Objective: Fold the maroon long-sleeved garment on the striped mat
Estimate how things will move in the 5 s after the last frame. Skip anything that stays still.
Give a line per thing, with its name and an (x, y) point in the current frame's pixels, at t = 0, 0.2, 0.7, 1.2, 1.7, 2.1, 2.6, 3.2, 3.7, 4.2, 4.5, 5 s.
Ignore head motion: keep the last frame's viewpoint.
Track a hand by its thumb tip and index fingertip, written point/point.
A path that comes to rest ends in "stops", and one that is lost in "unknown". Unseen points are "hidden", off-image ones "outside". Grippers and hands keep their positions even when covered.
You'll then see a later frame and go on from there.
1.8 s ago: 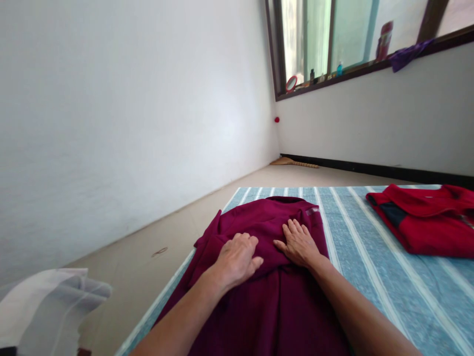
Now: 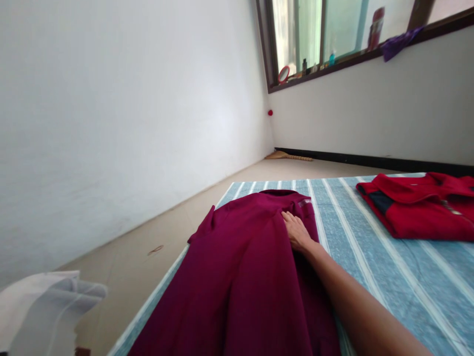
maroon long-sleeved garment: (244, 275) (245, 280) (247, 293) (252, 290) (247, 281) (246, 280) (245, 278) (243, 277) stops
right hand: (279, 229)/(276, 216) (282, 225)/(278, 216) (287, 215)/(281, 222) (282, 221)/(281, 222) (281, 221)/(282, 207) (292, 221)/(285, 201) (293, 218)/(286, 209) (290, 215)/(289, 201) (287, 216)/(286, 199) stops

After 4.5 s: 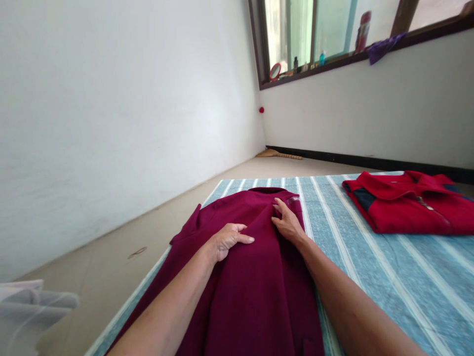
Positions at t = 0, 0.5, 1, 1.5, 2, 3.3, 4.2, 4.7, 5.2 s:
left hand: (257, 242)/(256, 234) (251, 240)/(250, 235) (251, 249)/(252, 238) (250, 244)/(250, 229) (270, 235)/(271, 227) (268, 210)/(266, 207) (265, 208)/(269, 209) (264, 206)/(266, 208) unknown
right hand: (272, 219)/(273, 198) (273, 220)/(273, 198) (273, 220)/(273, 198) (273, 221)/(272, 198) (274, 217)/(271, 198) (279, 204)/(280, 193) (272, 205)/(273, 195) stops

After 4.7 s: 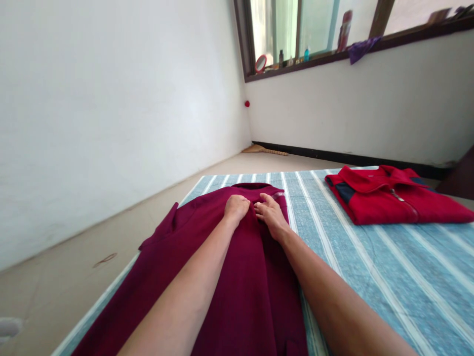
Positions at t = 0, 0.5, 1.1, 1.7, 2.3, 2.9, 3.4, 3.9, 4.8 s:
right hand: (255, 204)/(257, 194) (255, 205)/(259, 194) (253, 209)/(262, 194) (254, 210)/(263, 190) (263, 206)/(266, 190) (265, 210)/(260, 191) (261, 214)/(258, 195) stops

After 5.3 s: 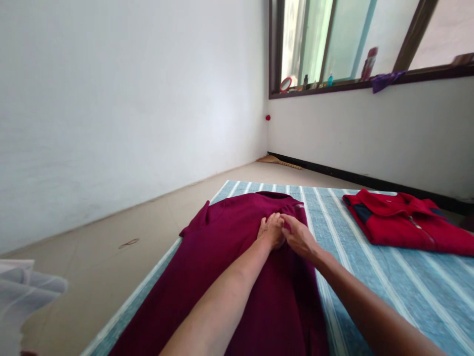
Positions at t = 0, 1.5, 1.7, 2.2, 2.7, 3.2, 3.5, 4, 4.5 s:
maroon long-sleeved garment: (237, 275) (225, 352) outside outside outside stops
left hand: (284, 229)/(284, 219) outside/(262, 316) outside/(261, 316) outside outside outside outside outside outside
right hand: (284, 227)/(276, 216) outside outside outside outside stops

